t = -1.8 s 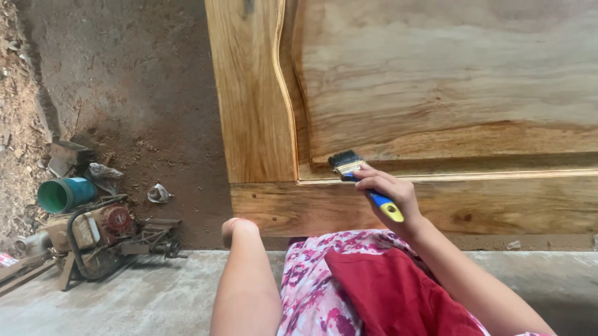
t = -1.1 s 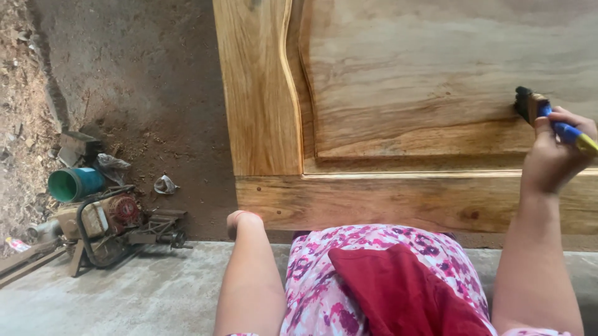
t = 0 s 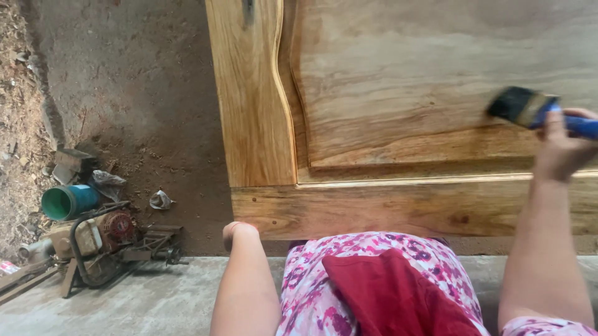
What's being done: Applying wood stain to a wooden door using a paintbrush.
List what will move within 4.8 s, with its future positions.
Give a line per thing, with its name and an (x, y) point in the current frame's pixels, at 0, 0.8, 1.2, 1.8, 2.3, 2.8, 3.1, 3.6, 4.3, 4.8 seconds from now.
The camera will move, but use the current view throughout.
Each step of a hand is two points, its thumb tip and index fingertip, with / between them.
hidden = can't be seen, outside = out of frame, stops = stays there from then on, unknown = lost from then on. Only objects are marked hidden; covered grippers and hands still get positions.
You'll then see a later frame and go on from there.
paintbrush with blue and yellow handle: (551, 116) (362, 112) (511, 115) (445, 154) (414, 171) (521, 175) (372, 184) (381, 179) (326, 193) (319, 204)
right hand: (557, 107)/(567, 109) (350, 115)/(355, 110) (509, 109)/(519, 107) (440, 166)/(434, 151) (410, 178)/(412, 172) (512, 170)/(513, 167) (376, 196)/(363, 183) (382, 196)/(376, 183) (346, 204)/(334, 202) (326, 209)/(313, 207)

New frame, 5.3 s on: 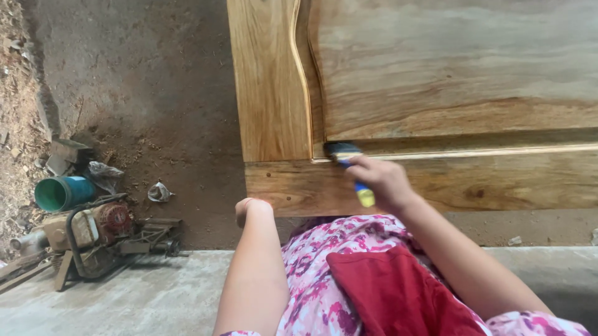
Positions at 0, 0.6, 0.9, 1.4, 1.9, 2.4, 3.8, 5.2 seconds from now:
paintbrush with blue and yellow handle: (351, 172) (426, 150) (360, 152) (355, 143) (335, 140) (342, 141) (555, 150) (543, 139)
right hand: (362, 180)/(352, 176) (421, 162)/(418, 152) (353, 157)/(355, 152) (340, 149)/(351, 138) (331, 143)/(345, 132) (337, 141)/(350, 130) (551, 137)/(561, 142) (546, 132)/(556, 135)

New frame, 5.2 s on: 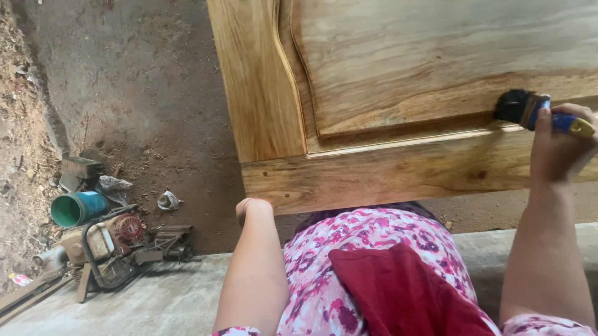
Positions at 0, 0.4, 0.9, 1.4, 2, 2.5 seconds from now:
paintbrush with blue and yellow handle: (544, 115) (406, 130) (418, 112) (525, 105) (406, 125) (567, 129)
right hand: (546, 108)/(557, 110) (401, 133)/(404, 128) (420, 115)/(422, 116) (521, 107)/(522, 110) (406, 129)/(405, 129) (573, 120)/(580, 121)

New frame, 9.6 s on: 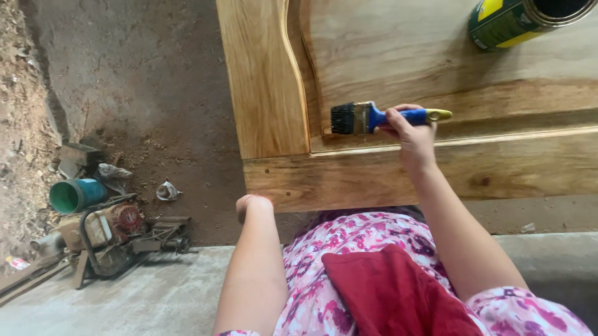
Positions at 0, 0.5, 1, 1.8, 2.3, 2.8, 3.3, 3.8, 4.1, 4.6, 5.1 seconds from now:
paintbrush with blue and yellow handle: (385, 118) (516, 114) (376, 132) (564, 118) (334, 137) (384, 143) (360, 141) (397, 137) (512, 134) (358, 143) (540, 116)
left hand: (246, 208)/(250, 202) (243, 211)/(251, 201) (246, 209)/(252, 201) (246, 210)/(252, 205) (246, 211)/(250, 205) (244, 213)/(250, 206) (248, 216)/(259, 211) (244, 212)/(250, 205) (243, 211)/(250, 207) (243, 212)/(249, 204) (240, 212)/(246, 210)
right hand: (393, 113)/(398, 109) (529, 110)/(546, 108) (372, 147)/(361, 140) (561, 105)/(560, 112) (328, 140)/(327, 142) (379, 145)/(383, 146) (360, 143)/(358, 142) (404, 151)/(398, 140) (511, 142)/(517, 135) (366, 146)/(366, 143) (541, 111)/(548, 116)

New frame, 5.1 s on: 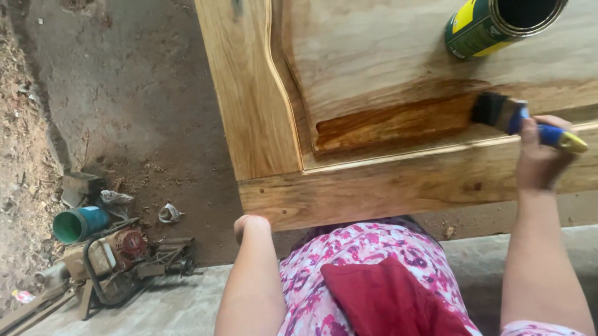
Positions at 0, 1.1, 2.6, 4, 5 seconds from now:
paintbrush with blue and yellow handle: (525, 122) (330, 156) (421, 103) (324, 164) (377, 154)
right hand: (526, 117)/(533, 122) (335, 162)/(328, 159) (411, 109)/(410, 108) (320, 169)/(315, 165) (370, 158)/(372, 150)

